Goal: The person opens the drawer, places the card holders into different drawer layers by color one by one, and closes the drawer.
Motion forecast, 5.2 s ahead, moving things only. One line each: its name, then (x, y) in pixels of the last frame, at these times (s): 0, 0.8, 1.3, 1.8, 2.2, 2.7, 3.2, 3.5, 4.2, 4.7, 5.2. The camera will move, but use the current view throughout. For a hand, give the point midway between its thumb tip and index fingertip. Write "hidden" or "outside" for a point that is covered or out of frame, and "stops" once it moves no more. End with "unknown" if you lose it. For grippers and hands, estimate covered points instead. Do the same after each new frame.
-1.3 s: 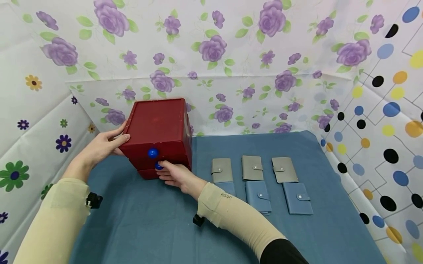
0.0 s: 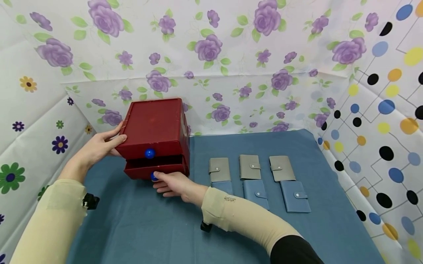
red drawer with blue knob: (156, 169) (154, 175) (154, 178) stops
right hand: (153, 176) (154, 188) (153, 195) (154, 200) (154, 202) (163, 206) (184, 192) (201, 179) (251, 158) (276, 156) (276, 168)

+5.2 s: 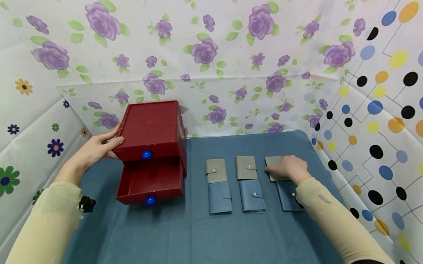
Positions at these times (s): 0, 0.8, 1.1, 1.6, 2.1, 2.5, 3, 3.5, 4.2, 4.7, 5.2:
gray card holder: (278, 168) (274, 166) (274, 166) (274, 165) (276, 164) (274, 163) (269, 160) (262, 158) (252, 155) (239, 154) (228, 154)
right hand: (271, 168) (268, 166) (268, 168) (268, 168) (271, 164) (268, 158) (263, 155) (257, 154) (248, 151) (235, 152) (225, 153)

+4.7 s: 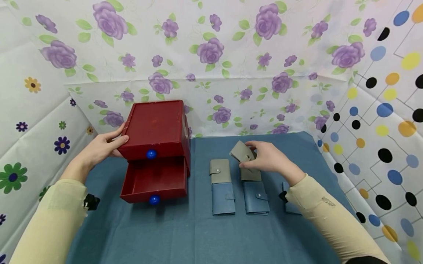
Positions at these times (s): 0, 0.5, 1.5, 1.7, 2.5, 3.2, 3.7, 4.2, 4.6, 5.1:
gray card holder: (244, 155) (233, 155) (200, 159) (194, 161) (168, 175) (151, 177) (141, 177) (136, 180) (136, 181) (140, 184)
right hand: (239, 153) (229, 154) (198, 159) (192, 162) (167, 175) (151, 177) (143, 177) (136, 180) (137, 184) (136, 185)

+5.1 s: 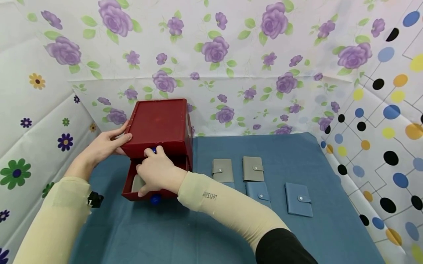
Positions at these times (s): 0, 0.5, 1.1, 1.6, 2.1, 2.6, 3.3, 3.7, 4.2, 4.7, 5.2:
right hand: (139, 183) (136, 182) (136, 178) (146, 173) (170, 166) (191, 163) (222, 159) (237, 160) (250, 167) (247, 166) (247, 164)

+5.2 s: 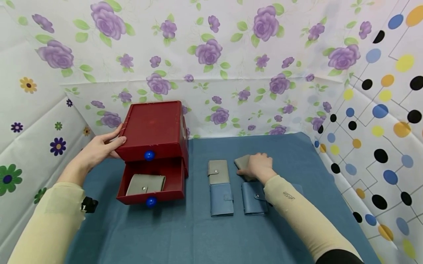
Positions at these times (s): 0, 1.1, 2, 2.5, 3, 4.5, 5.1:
gray card holder: (247, 167) (248, 167) (248, 168) (248, 167) (249, 165) (195, 169) (165, 173)
right hand: (242, 165) (244, 167) (244, 166) (244, 165) (246, 163) (197, 168) (170, 171)

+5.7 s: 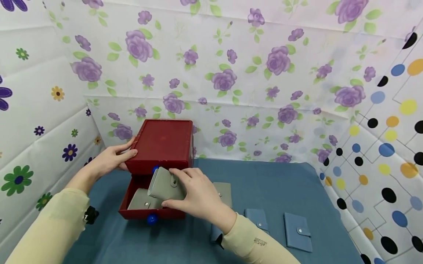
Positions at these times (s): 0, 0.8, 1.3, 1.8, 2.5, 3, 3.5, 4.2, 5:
gray card holder: (167, 186) (165, 187) (163, 183) (164, 184) (165, 190) (165, 191) (168, 197) stops
right hand: (165, 186) (163, 187) (162, 183) (163, 185) (163, 189) (162, 190) (164, 194) stops

